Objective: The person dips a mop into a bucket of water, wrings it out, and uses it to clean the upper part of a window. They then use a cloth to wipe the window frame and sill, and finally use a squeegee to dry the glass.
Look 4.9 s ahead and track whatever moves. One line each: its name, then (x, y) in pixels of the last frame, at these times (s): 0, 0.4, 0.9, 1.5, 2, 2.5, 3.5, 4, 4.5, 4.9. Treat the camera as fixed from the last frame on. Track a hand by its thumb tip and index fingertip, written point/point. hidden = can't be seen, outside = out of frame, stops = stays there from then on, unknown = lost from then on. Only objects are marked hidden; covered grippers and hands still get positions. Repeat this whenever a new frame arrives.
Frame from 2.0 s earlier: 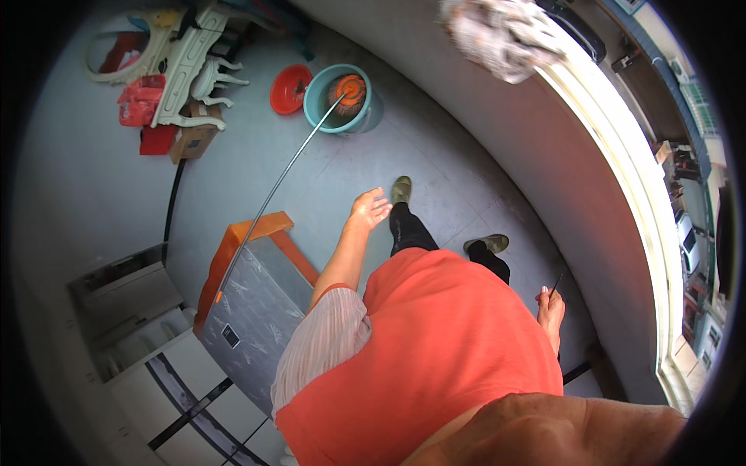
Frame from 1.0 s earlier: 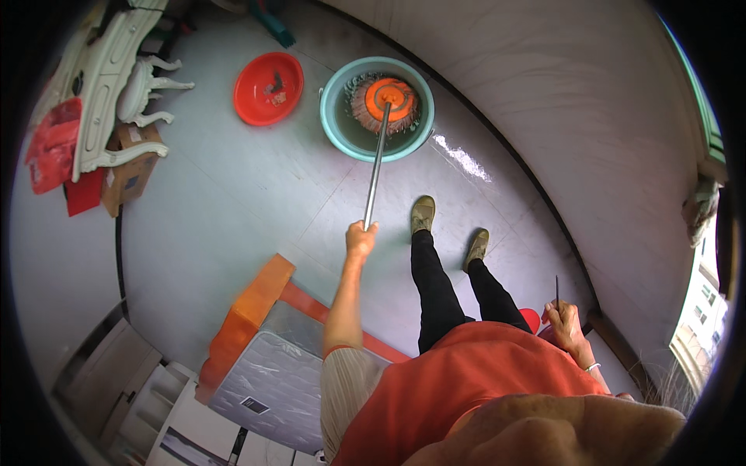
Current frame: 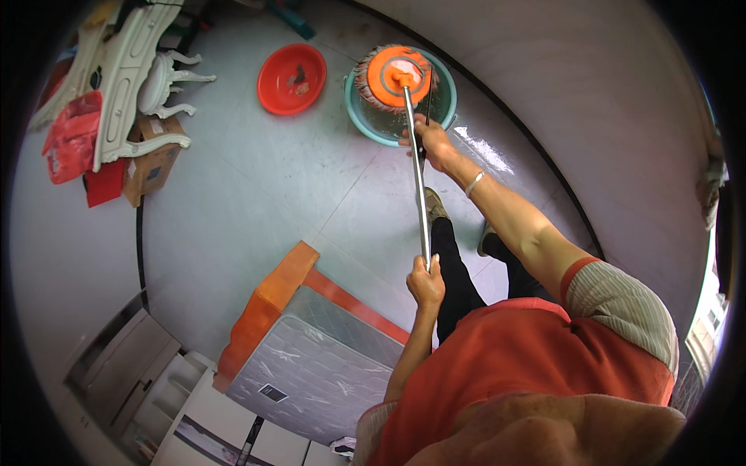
mop with orange head and metal pole: (418, 181) (432, 159) (427, 101) (424, 100) (425, 84) (414, 76) (412, 95) (413, 101) (412, 92) (419, 107)
thin black stick: (428, 107) (443, 125) (445, 125) (432, 129) hidden hidden hidden hidden hidden hidden
left hand: (436, 255)/(429, 267) (413, 218)/(426, 220) (376, 89)/(398, 94) (385, 114)/(392, 109) (421, 108)/(409, 88) (432, 88)/(434, 92) (404, 103)/(418, 113) (408, 108)/(415, 114) (405, 109)/(411, 114) (399, 112)/(403, 115)
right hand: (415, 122)/(409, 121) (432, 117)/(423, 129) (442, 135)/(426, 147) (428, 133)/(420, 152) (439, 115)/(436, 136) (429, 120)/(422, 140) (425, 121)/(419, 135) (432, 116)/(424, 133) (432, 116)/(433, 121) (435, 111)/(435, 124)

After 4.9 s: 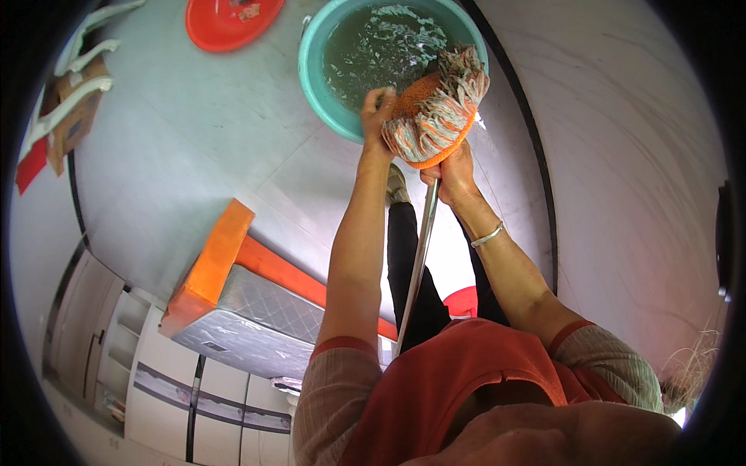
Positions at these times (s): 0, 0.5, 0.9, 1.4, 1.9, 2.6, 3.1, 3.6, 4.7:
mop with orange head and metal pole: (430, 204) (456, 238) (551, 380) outside outside (615, 434) (615, 431) outside outside
thin black stick: hidden hidden (634, 419) outside (579, 418) hidden hidden hidden hidden
left hand: (382, 88)/(387, 87) (414, 313)/(421, 303) (388, 359)/(385, 350) (580, 453)/(569, 442) outside (605, 457)/(608, 450) (604, 437)/(609, 436) outside outside
right hand: (443, 121)/(434, 143) (532, 164)/(488, 180) (607, 438)/(627, 413) outside (571, 421)/(584, 414) (586, 355)/(582, 350) (588, 355)/(583, 351) (612, 436)/(611, 429) (607, 443)/(608, 434)

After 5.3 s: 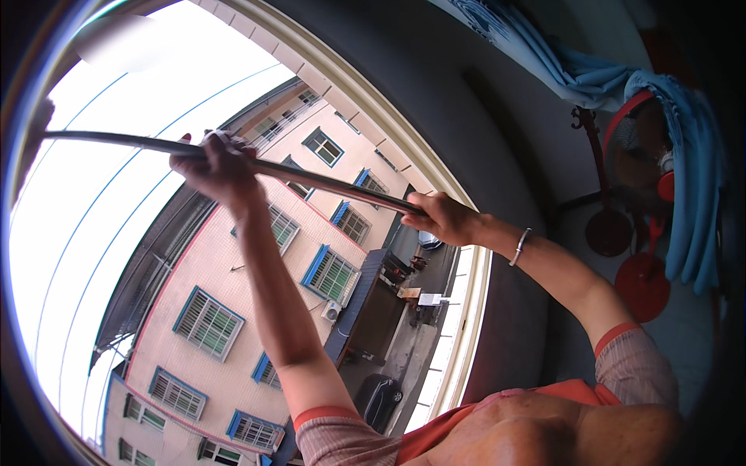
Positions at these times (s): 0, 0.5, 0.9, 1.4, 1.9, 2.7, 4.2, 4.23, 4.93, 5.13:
mop with orange head and metal pole: (280, 171) (297, 149) (371, 140) (364, 138) (371, 127) (379, 122) (360, 136) (363, 135) (471, 234) (500, 292)
thin black stick: hidden hidden (460, 194) (435, 191) (445, 186) (466, 186) (411, 173) (419, 179) (604, 382) hidden
left hand: (210, 137)/(190, 135) (259, 109)/(242, 116) (341, 98)/(335, 95) (330, 89)/(325, 90) (340, 75)/(335, 77) (345, 67)/(336, 73) (375, 124)/(345, 127) (374, 124)/(345, 128) (503, 248)/(503, 255) (530, 297)/(530, 309)
right hand: (403, 220)/(417, 215) (414, 210)/(427, 205) (470, 231)/(479, 228) (440, 230)/(448, 230) (445, 224)/(454, 221) (464, 224)/(473, 224) (408, 188)/(415, 206) (418, 200)/(425, 219) (592, 396)/(601, 402) (601, 416)/(608, 423)

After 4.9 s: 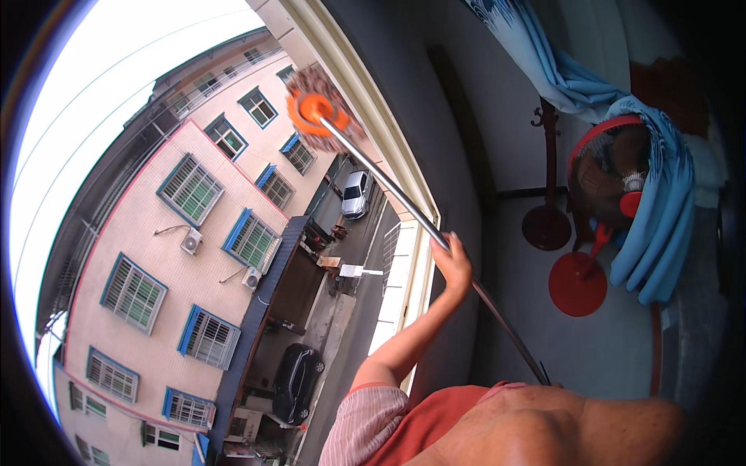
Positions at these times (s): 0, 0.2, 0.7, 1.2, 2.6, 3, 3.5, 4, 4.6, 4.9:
mop with orange head and metal pole: (414, 212) (439, 275) (434, 219) (386, 204) (339, 138) (337, 130) (334, 112) (336, 86) (333, 97) (349, 114)
left hand: (452, 232)/(450, 240) (473, 284)/(473, 296) (508, 271)/(511, 291) (441, 251)/(448, 272) (365, 135)/(378, 161) (365, 120)/(371, 150) (333, 106)/(354, 126) outside outside/(290, 4) (343, 92)/(358, 105)
right hand: (533, 384)/(542, 390) (542, 403)/(549, 409) (540, 394)/(548, 399) (471, 384)/(476, 388) (425, 349)/(433, 353) (427, 346)/(436, 348) (429, 337)/(440, 340) (414, 252)/(422, 262) (395, 223)/(402, 239) (442, 307)/(445, 314)

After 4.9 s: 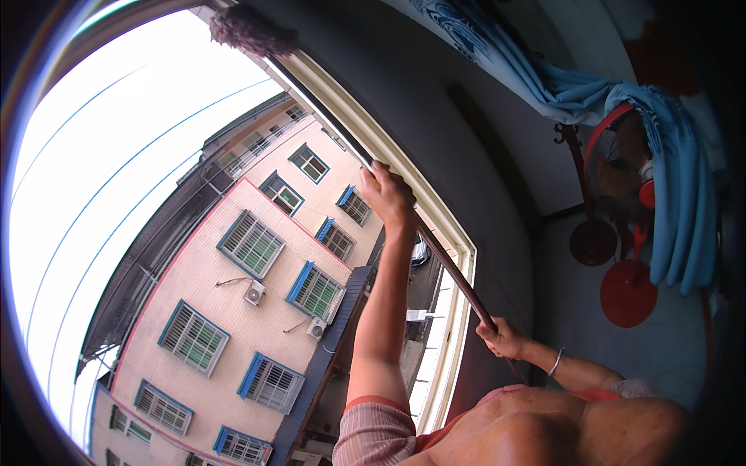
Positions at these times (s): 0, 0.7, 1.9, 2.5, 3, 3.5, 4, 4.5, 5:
mop with orange head and metal pole: (379, 172) (370, 138) (341, 131) (359, 125) (357, 123) (360, 120) (373, 121) (415, 107) (403, 156)
thin black stick: hidden hidden (477, 230) (484, 219) (473, 213) (473, 206) (463, 199) (459, 207) (455, 217)
left hand: (370, 156)/(384, 165) (294, 41)/(306, 48) (267, 66)/(273, 74) (309, 67)/(304, 73) (309, 67)/(306, 76) (315, 61)/(307, 68) (331, 58)/(319, 63) (355, 8)/(340, 14) (357, 73)/(352, 88)
right hand: (478, 326)/(484, 333) (446, 235)/(461, 255) (483, 263)/(493, 269) (488, 246)/(496, 253) (479, 239)/(488, 245) (475, 229)/(483, 237) (461, 223)/(469, 237) (488, 237)/(492, 250) (518, 297)/(520, 310)

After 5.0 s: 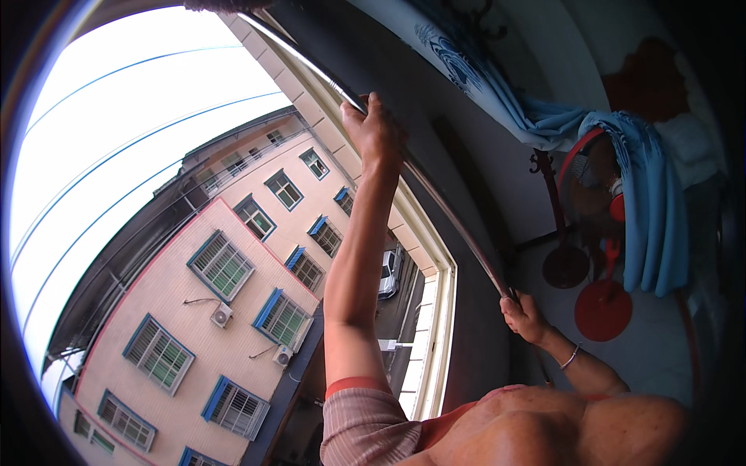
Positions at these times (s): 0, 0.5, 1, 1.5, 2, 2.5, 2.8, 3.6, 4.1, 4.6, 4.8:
mop with orange head and metal pole: (408, 163) (374, 161) (400, 173) (426, 175) (387, 155) (400, 170) (447, 254) (479, 327) (477, 354) (468, 370) (464, 355)
thin black stick: (445, 227) (442, 236) (504, 280) (547, 314) (475, 256) (557, 344) (581, 373) (609, 406) (615, 396) (620, 385) (622, 380)
left hand: (377, 87)/(370, 100) (338, 78)/(325, 83) (422, 175)/(410, 174) (438, 170)/(430, 173) (352, 86)/(345, 94) (371, 106)/(365, 111) (492, 273)/(487, 276) (537, 338)/(537, 346) (523, 348)/(529, 362) (534, 356)/(539, 375) (536, 342)/(544, 363)
right hand: (505, 298)/(506, 312) (459, 256)/(457, 292) (517, 321)/(515, 342) (547, 330)/(548, 350) (478, 284)/(486, 302) (496, 291)/(505, 303) (573, 392)/(581, 399) (607, 403)/(613, 406) (613, 391)/(618, 391) (631, 403)/(637, 401) (618, 391)/(623, 388)

